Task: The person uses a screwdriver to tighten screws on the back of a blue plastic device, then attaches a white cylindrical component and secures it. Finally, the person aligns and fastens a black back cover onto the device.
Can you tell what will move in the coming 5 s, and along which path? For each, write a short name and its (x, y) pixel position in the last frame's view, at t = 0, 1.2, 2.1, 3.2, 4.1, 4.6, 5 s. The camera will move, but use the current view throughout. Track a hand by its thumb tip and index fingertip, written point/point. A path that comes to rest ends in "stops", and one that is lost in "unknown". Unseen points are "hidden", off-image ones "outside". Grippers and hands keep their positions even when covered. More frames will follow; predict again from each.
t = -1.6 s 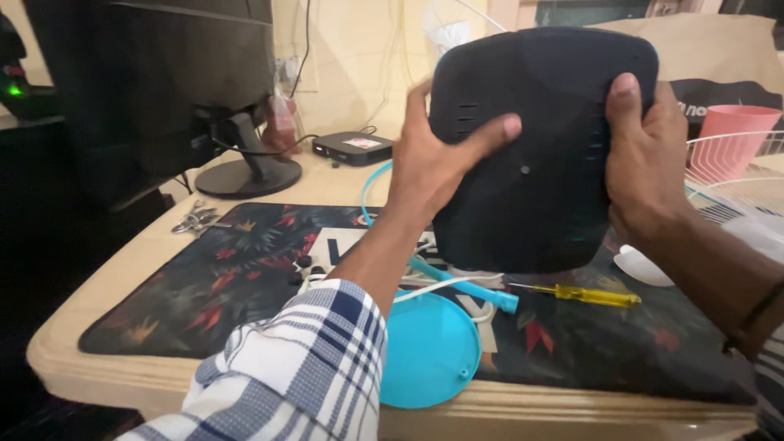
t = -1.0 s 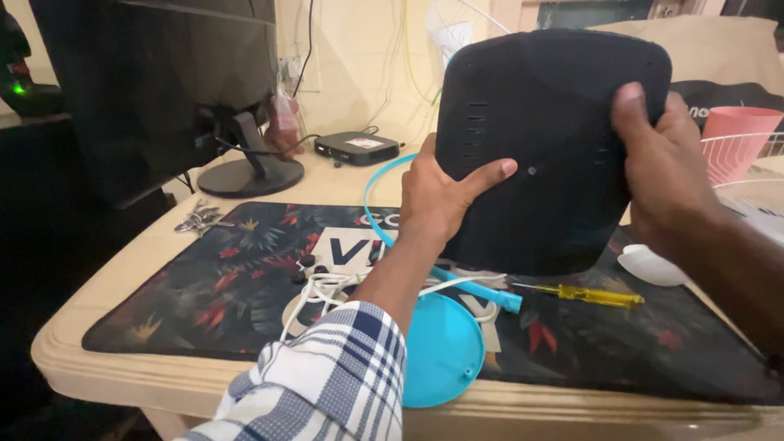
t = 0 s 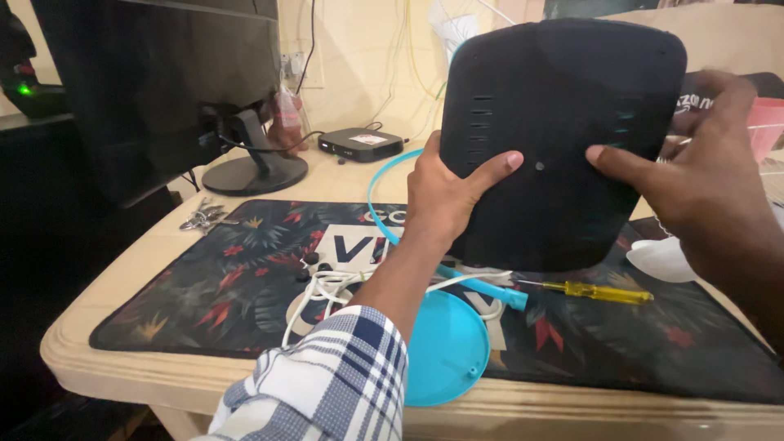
small black rubber foot with screw: hidden hidden (311, 263) (544, 121) (549, 125) (536, 124) (547, 122)
left hand: (518, 162)/(470, 145) (352, 216)/(349, 208) (304, 260)/(317, 254) (531, 128)/(550, 120) (536, 123)/(551, 123) (525, 126)/(545, 121) (535, 127)/(550, 123)
right hand: (597, 162)/(687, 87) (566, 160)/(598, 133) (578, 164)/(624, 134) (577, 158)/(646, 115) (557, 135)/(560, 115) (584, 135)/(587, 124) (563, 128)/(572, 122)

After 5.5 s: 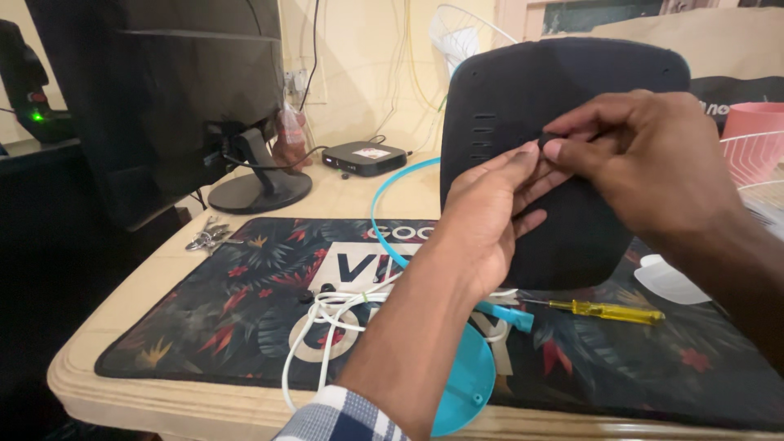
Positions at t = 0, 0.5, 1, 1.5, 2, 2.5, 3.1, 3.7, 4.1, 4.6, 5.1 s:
black plastic fan base with back cover: (562, 159) (557, 159) (557, 162) (560, 169) (559, 168) (563, 169) (560, 163) (556, 168) (554, 178) (546, 172) (547, 169)
small black rubber foot with screw: (545, 141) (561, 141) (565, 141) (670, 76) (666, 71) (668, 73) (659, 74) (669, 71) (655, 80) (654, 66) (648, 62)
left hand: (533, 149)/(554, 143) (546, 147)/(553, 150) (555, 150)/(559, 146) (551, 155)/(546, 141) (555, 156)/(550, 140) (554, 154)/(550, 137) (524, 114)/(505, 103) unknown
right hand: (562, 151)/(562, 137) (568, 155)/(564, 147) (577, 152)/(578, 143) (674, 82)/(690, 80) (669, 77)/(688, 71) (680, 77)/(713, 67) (669, 76)/(682, 70) (671, 72)/(673, 72) (670, 84)/(668, 79) (694, 127)/(700, 108) (640, 268)/(641, 269)

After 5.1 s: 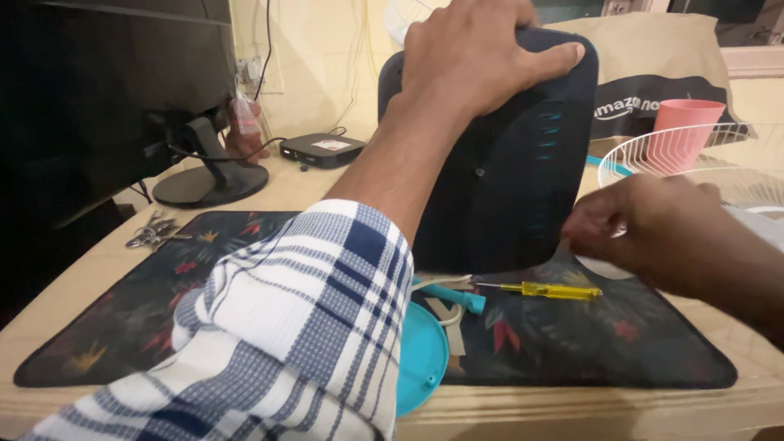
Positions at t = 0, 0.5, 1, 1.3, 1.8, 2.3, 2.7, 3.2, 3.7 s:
yellow screwdriver: (546, 290) (537, 291) (624, 157) (639, 119) (640, 104) stops
right hand: (578, 248)/(580, 249) (564, 308)/(553, 289) (626, 185)/(636, 190) (674, 121)/(663, 123) (673, 106)/(647, 89) (671, 102)/(640, 92) (678, 98)/(645, 88) (680, 98)/(644, 90) (670, 100)/(643, 97)

